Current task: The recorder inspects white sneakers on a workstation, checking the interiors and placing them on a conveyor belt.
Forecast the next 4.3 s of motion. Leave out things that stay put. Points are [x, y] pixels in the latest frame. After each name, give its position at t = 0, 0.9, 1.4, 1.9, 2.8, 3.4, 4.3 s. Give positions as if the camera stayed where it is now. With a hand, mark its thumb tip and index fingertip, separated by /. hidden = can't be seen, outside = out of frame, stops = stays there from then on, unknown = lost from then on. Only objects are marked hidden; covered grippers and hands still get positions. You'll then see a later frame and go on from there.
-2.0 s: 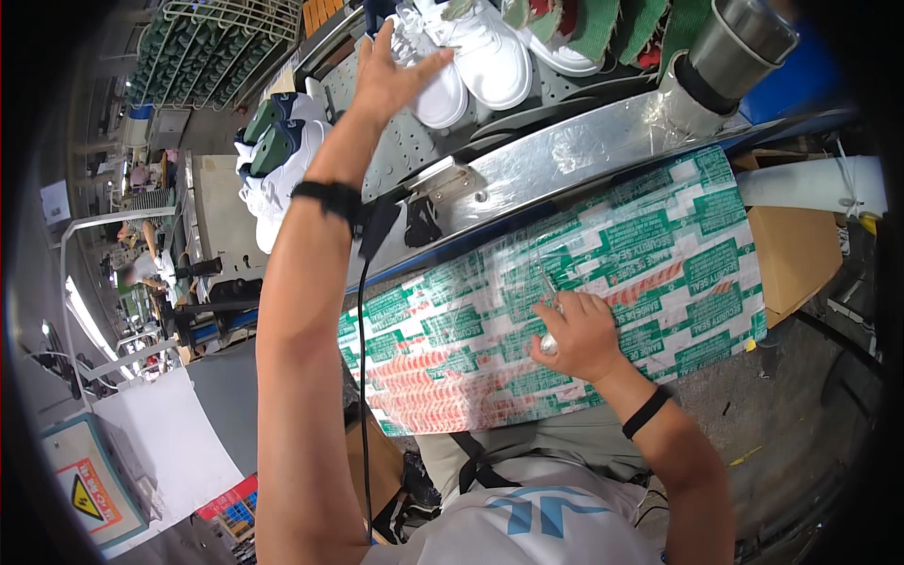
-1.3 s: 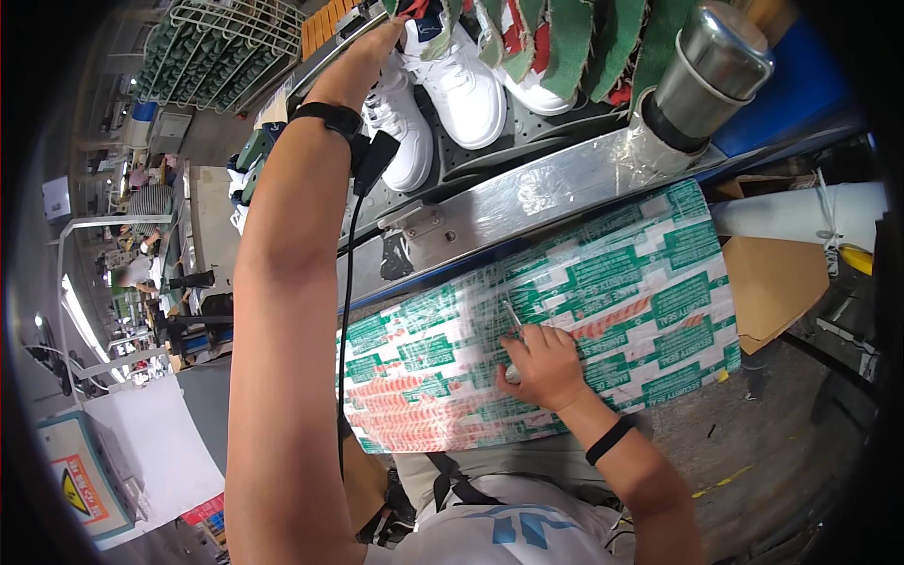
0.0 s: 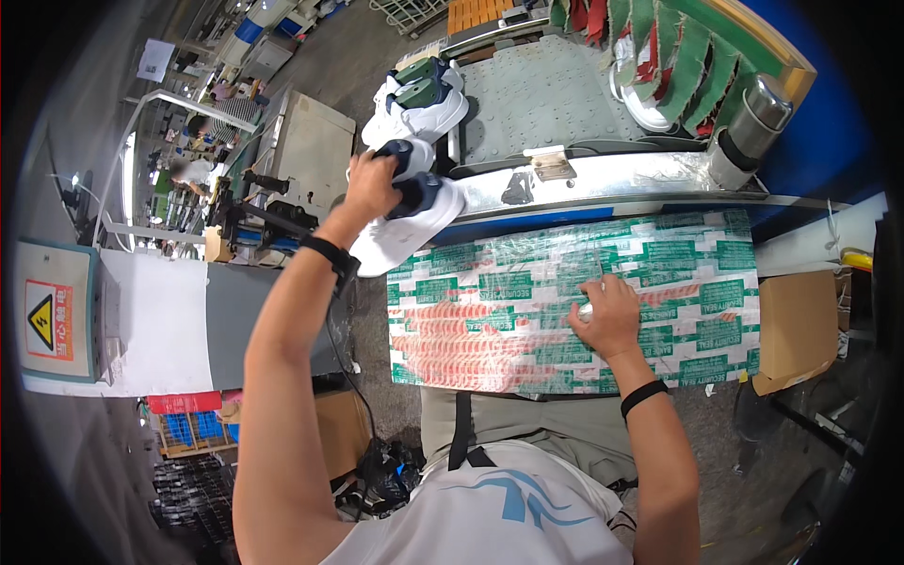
pair of white and navy sneakers: [403, 205] [409, 200] [411, 202] [412, 190] [416, 191] [400, 274] [431, 289]
white sneaker with green last: [640, 92] [640, 92] [640, 92] [640, 92] [640, 92] [640, 92] [601, 106]
left hand: [389, 191]/[387, 174] [415, 186]/[414, 174] [405, 192]/[413, 182] [423, 176]/[432, 164] [426, 181]/[424, 156] [395, 272]/[407, 259] [602, 97]/[580, 89]

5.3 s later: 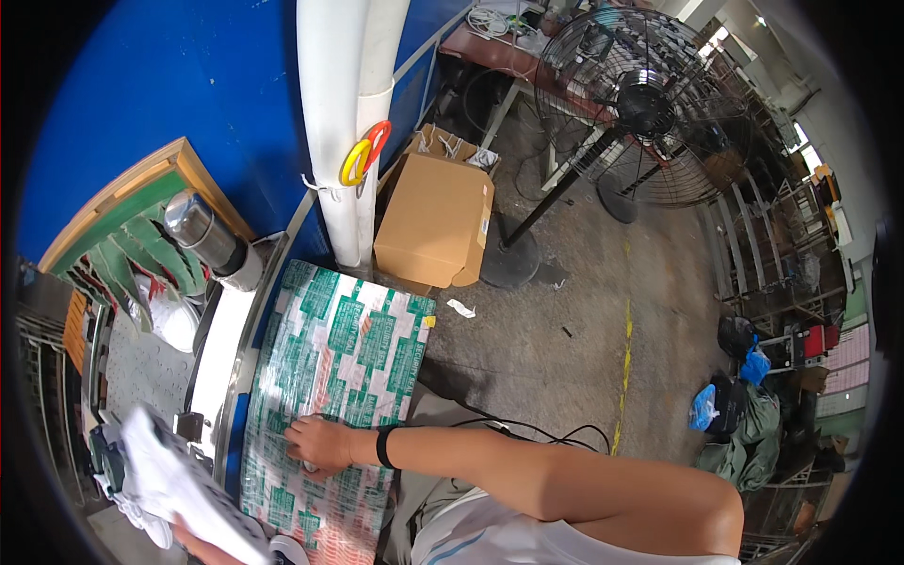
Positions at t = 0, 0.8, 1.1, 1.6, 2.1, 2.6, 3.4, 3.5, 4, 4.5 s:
white sneaker with green last: [181, 487] [327, 484] [327, 484] [322, 482] [325, 482] [328, 487] [341, 490] [339, 493] [344, 496] [344, 502]
metal lace hook with white handle: hidden [362, 438] [366, 522] [355, 525] [384, 535] [388, 520] [397, 514] [379, 498] [438, 496] [419, 478]
left hand: [176, 483]/[178, 458] [282, 542]/[268, 539] [279, 521]/[245, 521] [303, 487]/[250, 464] [304, 485]/[246, 465] [304, 496]/[247, 472] [314, 488]/[258, 467] [317, 492]/[259, 473] [315, 494]/[259, 485] [319, 506]/[264, 502]
right hand: [310, 474]/[299, 451] [359, 462]/[333, 421] [370, 520]/[315, 516] [364, 543]/[321, 515] [399, 547]/[350, 537] [409, 543]/[365, 531] [398, 526]/[354, 495] [382, 509]/[340, 480] [444, 508]/[399, 482] [420, 490]/[382, 458]

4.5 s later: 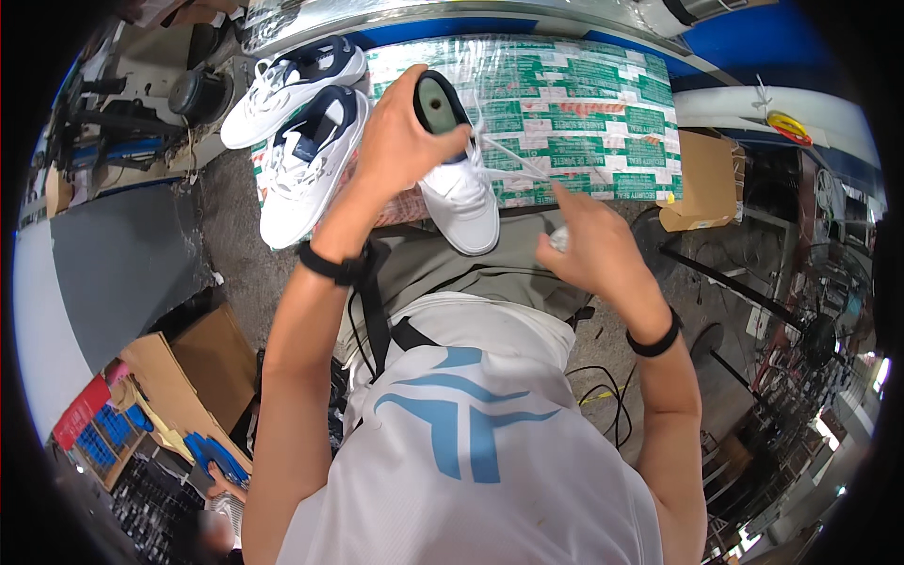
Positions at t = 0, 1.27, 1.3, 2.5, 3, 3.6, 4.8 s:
white sneaker with green last: [455, 167] [452, 174] [453, 174] [451, 172] [414, 177] outside hidden
metal lace hook with white handle: [559, 234] [518, 253] [506, 244] [500, 253] [524, 191] [544, 136] [539, 134]
left hand: [465, 133]/[428, 68] [468, 139]/[425, 68] [468, 139]/[424, 68] [462, 140]/[425, 69] [398, 173]/[374, 145] outside outside
right hand: [546, 241]/[562, 186] [502, 262]/[493, 189] [494, 252]/[486, 179] [491, 257]/[486, 186] [447, 236]/[454, 179] [537, 133]/[546, 104] [530, 132]/[538, 105]

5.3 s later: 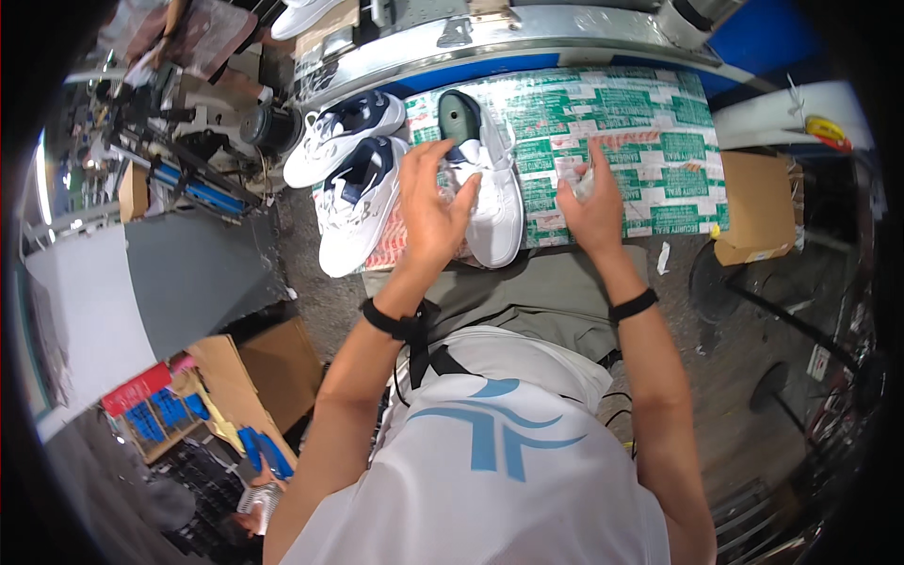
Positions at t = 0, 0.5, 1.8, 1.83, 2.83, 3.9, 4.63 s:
white sneaker with green last: [483, 184] [467, 172] [469, 178] [468, 181] [476, 183] [476, 182] [481, 189]
metal lace hook with white handle: [583, 184] [486, 238] [484, 234] [483, 237] [487, 301] [489, 237] [522, 241]
left hand: [473, 173]/[449, 140] [445, 131]/[431, 115] [468, 121]/[448, 71] [471, 127]/[456, 80] [475, 135]/[472, 92] [491, 149]/[484, 91] [490, 145]/[480, 91]
right hand: [560, 186]/[591, 145] [476, 239]/[468, 170] [478, 232]/[464, 170] [479, 234]/[466, 172] [471, 309]/[459, 254] [481, 240]/[473, 175] [507, 254]/[505, 184]

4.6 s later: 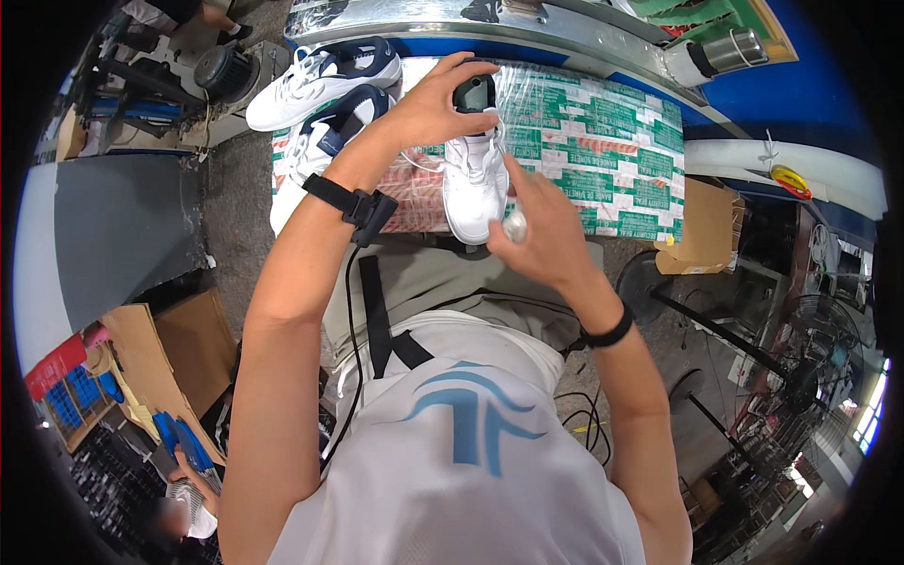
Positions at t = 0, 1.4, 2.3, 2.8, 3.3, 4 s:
white sneaker with green last: [475, 162] [476, 164] [423, 89] outside outside outside
white sneaker with green last: outside outside outside outside outside [464, 89]
metal lace hook with white handle: [514, 220] [509, 249] [521, 176] [531, 171] [522, 172] [527, 162]
left hand: [493, 122]/[497, 69] [492, 126]/[498, 71] [421, 59]/[415, 54] outside outside [474, 105]/[442, 60]
right hand: [494, 232]/[508, 162] [494, 251]/[509, 184] [504, 176]/[523, 140] [522, 168]/[536, 142] [512, 169]/[525, 152] [517, 163]/[531, 136]

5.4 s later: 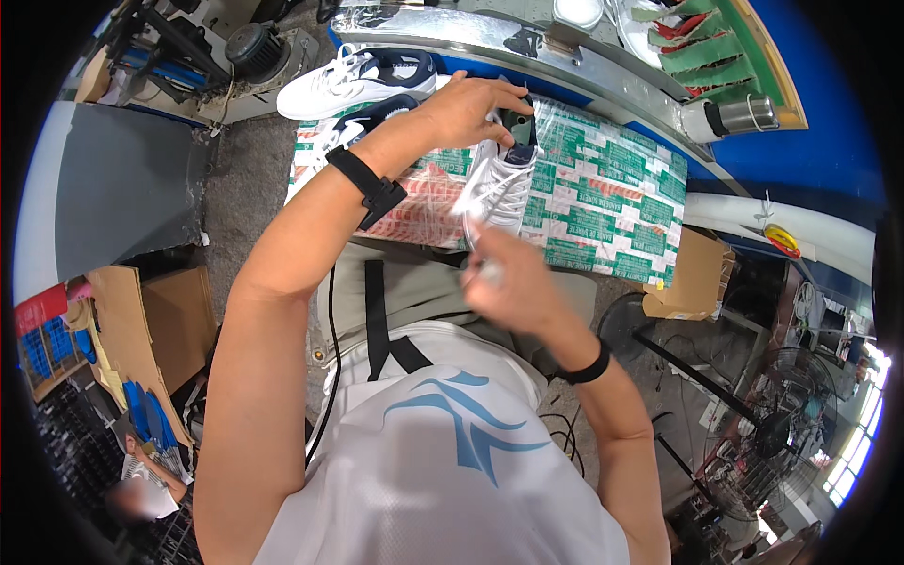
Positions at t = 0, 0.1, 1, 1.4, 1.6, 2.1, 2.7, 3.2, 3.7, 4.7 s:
metal lace hook with white handle: [487, 270] [439, 323] [562, 315] [533, 228] [541, 262] [545, 216] [537, 295] [502, 230] [535, 254] [530, 270]
left hand: [506, 140]/[528, 112] [505, 140]/[527, 111] [527, 160]/[536, 119] [531, 162]/[539, 117] [528, 160]/[537, 118] [529, 157]/[541, 121] [531, 160]/[538, 119] [531, 164]/[543, 121] [529, 162]/[543, 123] [530, 171]/[546, 128]
right hand: [461, 284]/[469, 224] [432, 323]/[429, 260] [539, 319]/[558, 254] [515, 232]/[537, 177] [530, 258]/[555, 202] [530, 219]/[542, 179] [517, 292]/[542, 227] [482, 236]/[507, 181] [517, 260]/[533, 199] [514, 268]/[540, 213]

